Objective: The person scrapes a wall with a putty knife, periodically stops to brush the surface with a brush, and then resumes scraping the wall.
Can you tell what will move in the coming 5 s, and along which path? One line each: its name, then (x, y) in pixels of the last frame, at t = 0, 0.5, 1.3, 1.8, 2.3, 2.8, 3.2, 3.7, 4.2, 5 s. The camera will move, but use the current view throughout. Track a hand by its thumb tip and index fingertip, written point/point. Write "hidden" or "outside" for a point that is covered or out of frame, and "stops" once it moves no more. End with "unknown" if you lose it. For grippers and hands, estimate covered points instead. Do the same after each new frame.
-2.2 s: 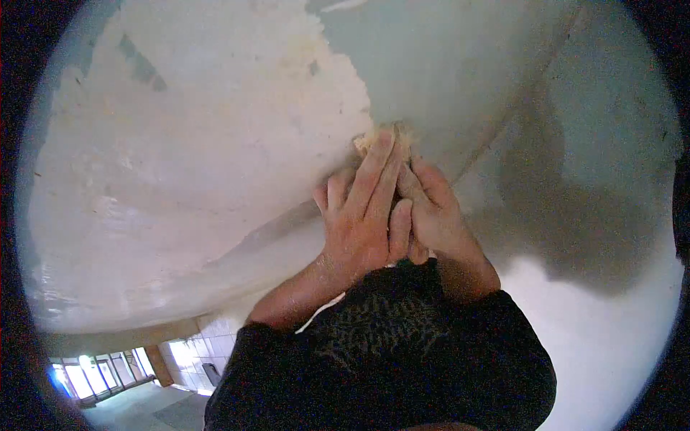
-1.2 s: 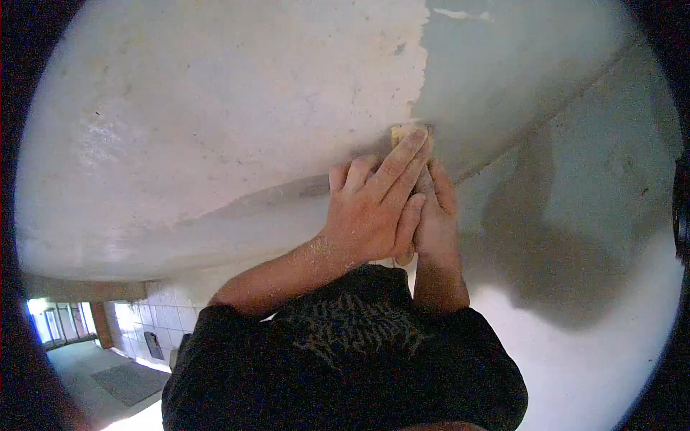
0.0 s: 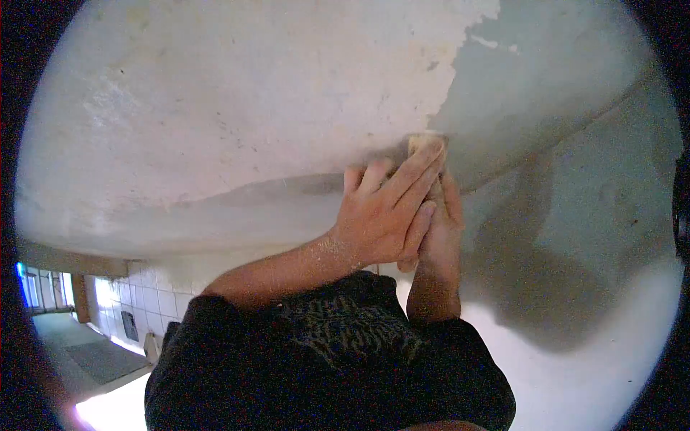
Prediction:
putty knife with wooden handle: (425, 177) (425, 187) (429, 186) (409, 187) (358, 176) (249, 279) (244, 282) (257, 233) (281, 251) (386, 233)
left hand: (426, 209)/(435, 161) (425, 215)/(437, 169) (423, 221)/(436, 174) (410, 217)/(420, 167) (355, 199)/(360, 154) (228, 269)/(226, 258) (205, 282)/(206, 273) (189, 305)/(188, 296) (205, 298)/(204, 291) (383, 231)/(389, 226)
right hand: (433, 175)/(422, 162) (432, 178)/(420, 157) (437, 180)/(423, 157) (417, 182)/(402, 168) (360, 174)/(352, 160) (243, 288)/(249, 281) (259, 291)/(257, 279) (272, 249)/(280, 237) (292, 266)/(297, 260) (380, 235)/(370, 244)

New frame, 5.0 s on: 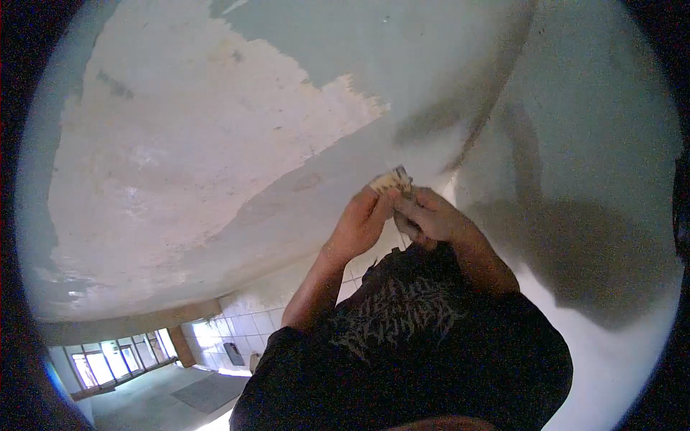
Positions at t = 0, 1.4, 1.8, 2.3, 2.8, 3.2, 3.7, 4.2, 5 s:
putty knife with wooden handle: (400, 197) (382, 139) (383, 140) (378, 136) (369, 130) (373, 133) (371, 140) (369, 189) (323, 260)
left hand: (392, 196)/(402, 189) (411, 167)/(385, 116) (409, 167)/(385, 117) (408, 165)/(380, 113) (404, 161)/(374, 106) (403, 163)/(374, 109) (399, 164)/(372, 113) (375, 202)/(355, 175) (323, 297)/(319, 301)
right hand: (393, 202)/(390, 213) (372, 144)/(361, 141) (371, 148)/(362, 145) (368, 140)/(357, 144) (363, 131)/(348, 140) (360, 131)/(349, 134) (359, 139)/(347, 131) (360, 196)/(361, 195) (324, 251)/(326, 242)

